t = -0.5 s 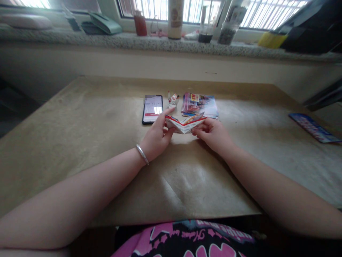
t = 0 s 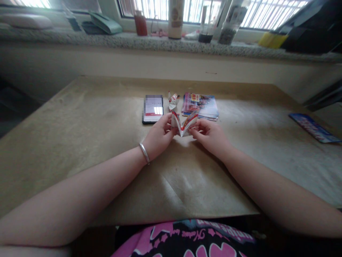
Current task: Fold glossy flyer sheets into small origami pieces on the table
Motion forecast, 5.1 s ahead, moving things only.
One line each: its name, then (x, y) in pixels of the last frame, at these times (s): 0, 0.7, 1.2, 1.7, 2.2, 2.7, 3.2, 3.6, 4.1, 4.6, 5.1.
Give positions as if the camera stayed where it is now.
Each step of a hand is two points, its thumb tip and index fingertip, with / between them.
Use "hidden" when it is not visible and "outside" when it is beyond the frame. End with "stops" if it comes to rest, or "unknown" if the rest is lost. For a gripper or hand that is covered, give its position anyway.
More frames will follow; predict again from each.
white and red folded flyer sheet: (183, 126) (185, 125) (184, 123) (184, 122) (184, 122) (184, 123) (183, 125) (183, 129) (184, 130) (183, 133) (185, 133)
left hand: (180, 130)/(180, 119) (186, 133)/(183, 126) (186, 136)/(183, 123) (184, 134)/(183, 123) (183, 136)/(183, 125) (180, 133)/(182, 132) (186, 127)/(179, 128) (187, 129)/(180, 126) (186, 128)/(180, 126) (186, 129)/(182, 129) (182, 132)/(182, 130)
right hand: (188, 131)/(187, 130) (183, 131)/(186, 130) (181, 135)/(186, 128) (181, 135)/(185, 128) (183, 136)/(184, 127) (186, 138)/(182, 132) (183, 134)/(180, 133) (183, 131)/(187, 133) (189, 126)/(188, 128) (186, 130)/(188, 130) (186, 131)/(188, 131)

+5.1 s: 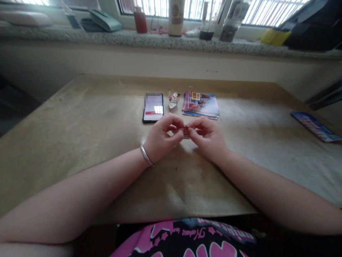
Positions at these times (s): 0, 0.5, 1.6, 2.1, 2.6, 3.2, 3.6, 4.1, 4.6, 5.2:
left hand: (182, 131)/(182, 129) (184, 131)/(183, 132) (184, 130)/(184, 124) (182, 131)/(185, 122) (179, 134)/(183, 116) (179, 135)/(180, 135) (179, 136)/(180, 135) (179, 136)/(179, 135) (177, 135)/(177, 136) (179, 135)/(183, 133)
right hand: (187, 130)/(188, 131) (187, 133)/(188, 134) (183, 130)/(186, 127) (183, 130)/(185, 127) (185, 132)/(185, 121) (184, 133)/(184, 133) (182, 139)/(184, 134) (184, 142)/(184, 132) (186, 134)/(182, 127) (187, 133)/(179, 126)

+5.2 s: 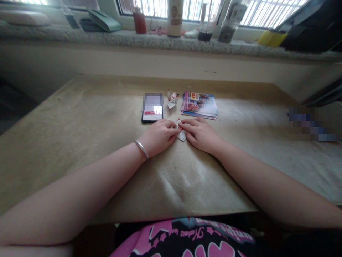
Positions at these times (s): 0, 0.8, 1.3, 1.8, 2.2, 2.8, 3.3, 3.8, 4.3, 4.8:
left hand: (178, 135)/(181, 133) (177, 136)/(181, 133) (177, 135)/(181, 132) (175, 136)/(174, 138) (175, 137)/(175, 138) (175, 134)/(174, 135) (171, 131)/(173, 132) (171, 132)/(172, 133) (171, 133)/(174, 132) (173, 133)/(173, 135)
right hand: (186, 133)/(178, 125) (182, 128)/(176, 119) (186, 133)/(182, 133) (190, 135)/(188, 136) (183, 142)/(180, 133) (187, 137)/(185, 137) (187, 134)/(183, 131) (187, 135)/(184, 131) (184, 135)/(185, 136) (184, 134)/(186, 137)

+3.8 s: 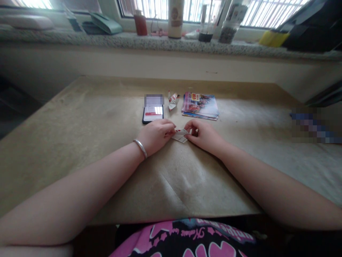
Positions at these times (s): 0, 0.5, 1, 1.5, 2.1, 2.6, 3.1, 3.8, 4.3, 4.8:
right hand: (187, 136)/(185, 132) (185, 136)/(186, 137) (185, 134)/(187, 138) (188, 135)/(190, 138) (195, 135)/(194, 137) (192, 136)/(190, 135) (185, 135)/(187, 139) (188, 136)/(188, 138) (189, 134)/(191, 136) (188, 128)/(188, 130)

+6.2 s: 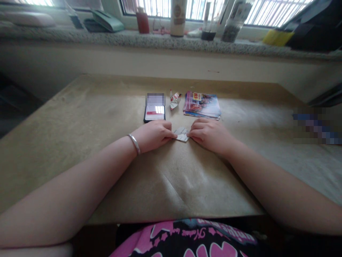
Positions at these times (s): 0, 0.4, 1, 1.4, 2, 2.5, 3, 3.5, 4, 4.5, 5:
left hand: (173, 137)/(176, 140) (170, 137)/(174, 141) (172, 133)/(176, 138) (176, 141)/(182, 140) (178, 141)/(184, 139) (177, 141)/(182, 139) (176, 141)/(182, 139) (177, 143)/(178, 143) (178, 141)/(177, 142) (180, 141)/(175, 139) (177, 135)/(176, 134)
right hand: (191, 136)/(189, 139) (196, 135)/(194, 138) (190, 136)/(182, 135) (186, 140)/(186, 137) (187, 137)/(182, 131) (188, 135)/(183, 123) (190, 134)/(190, 132) (191, 140)/(190, 134) (190, 139)/(191, 134) (189, 142)/(194, 138) (188, 137)/(192, 137)

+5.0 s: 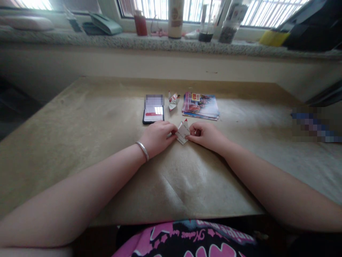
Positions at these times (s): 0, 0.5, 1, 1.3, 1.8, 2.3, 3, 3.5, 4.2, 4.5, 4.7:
white and red folded flyer sheet: (183, 132) (181, 129) (182, 133) (182, 133) (182, 133) (180, 134) (179, 136) (179, 138) (181, 133) stops
left hand: (176, 136)/(175, 135) (174, 131)/(177, 133) (175, 133)/(177, 135) (172, 134)/(176, 135) (174, 136)/(173, 136) (177, 136)/(176, 135) (177, 137)/(177, 129) (176, 139)/(174, 131) (175, 129)/(176, 128) (175, 131)/(178, 134) (176, 136)/(180, 139)
right hand: (187, 138)/(191, 138) (186, 132)/(183, 132) (188, 134)/(182, 134) (191, 134)/(184, 135) (193, 133)/(190, 135) (183, 141)/(180, 132) (182, 144)/(184, 137) (183, 142)/(180, 131) (188, 135)/(184, 134) (192, 134)/(188, 135) (193, 136)/(187, 137)

